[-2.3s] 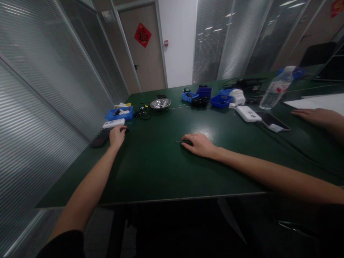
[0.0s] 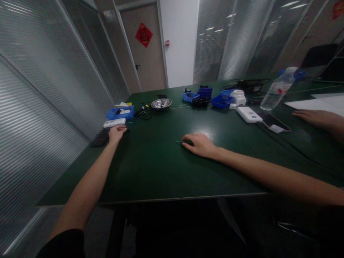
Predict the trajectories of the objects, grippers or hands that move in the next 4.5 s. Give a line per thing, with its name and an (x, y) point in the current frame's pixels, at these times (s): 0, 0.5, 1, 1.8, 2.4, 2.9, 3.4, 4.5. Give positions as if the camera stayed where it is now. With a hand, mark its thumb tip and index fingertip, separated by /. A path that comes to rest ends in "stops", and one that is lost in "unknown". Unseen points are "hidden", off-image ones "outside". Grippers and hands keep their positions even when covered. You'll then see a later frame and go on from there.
small black plastic part: hidden hidden hidden (126, 130) (134, 131) (149, 134) (159, 138) (171, 145)
left hand: (126, 130)/(125, 128) (127, 131)/(128, 130) (127, 131)/(128, 131) (127, 132)/(126, 132) (134, 132)/(133, 132) (147, 136)/(148, 134) (154, 139)/(158, 137) (168, 147)/(171, 146)

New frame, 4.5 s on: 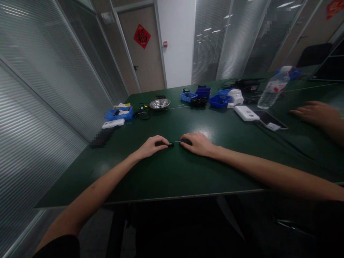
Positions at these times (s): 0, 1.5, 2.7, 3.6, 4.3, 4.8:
left hand: (167, 147)/(169, 145) (168, 147)/(172, 145) (171, 151)/(174, 148) (172, 152)/(177, 142) stops

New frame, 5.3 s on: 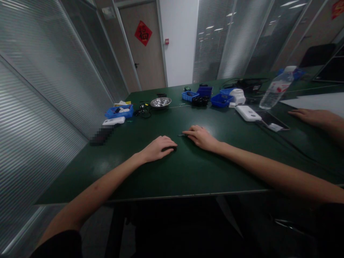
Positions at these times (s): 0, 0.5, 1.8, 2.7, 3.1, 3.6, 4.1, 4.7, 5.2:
small black-handled screwdriver: (188, 135) (188, 134) (188, 134) (188, 134) (188, 134) (185, 138) (185, 143) stops
small black plastic part: (173, 148) (161, 137) (126, 128) hidden hidden hidden hidden hidden hidden
small black plastic part: hidden hidden hidden hidden (126, 127) (171, 143) (171, 144) (172, 145) (173, 146)
left hand: (173, 151)/(179, 148) (163, 139)/(166, 133) (127, 130)/(129, 126) (127, 129)/(128, 127) (126, 129)/(129, 127) (171, 144)/(174, 137) (171, 146)/(173, 143) (171, 146)/(174, 145) (173, 149)/(177, 143)
right hand: (188, 136)/(182, 134) (189, 136)/(182, 133) (189, 137)/(183, 133) (189, 137)/(183, 134) (189, 137)/(183, 134) (187, 142)/(180, 137) (184, 146)/(179, 143) stops

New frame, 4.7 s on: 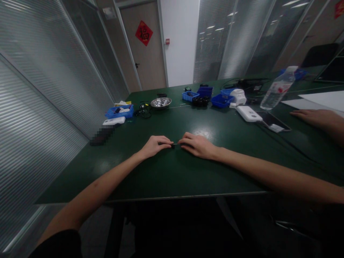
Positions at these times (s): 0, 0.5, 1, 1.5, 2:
small black-handled screwdriver: (184, 144) (183, 144) (185, 145) (191, 138) (190, 138)
small black plastic part: (172, 145) (173, 147) (173, 146) (172, 146) (153, 133)
left hand: (171, 147)/(174, 145) (173, 149)/(177, 144) (172, 150)/(177, 146) (173, 150)/(177, 146) (154, 135)/(155, 132)
right hand: (183, 148)/(178, 144) (183, 148)/(178, 144) (183, 148)/(179, 144) (189, 140)/(187, 139) (189, 140)/(186, 138)

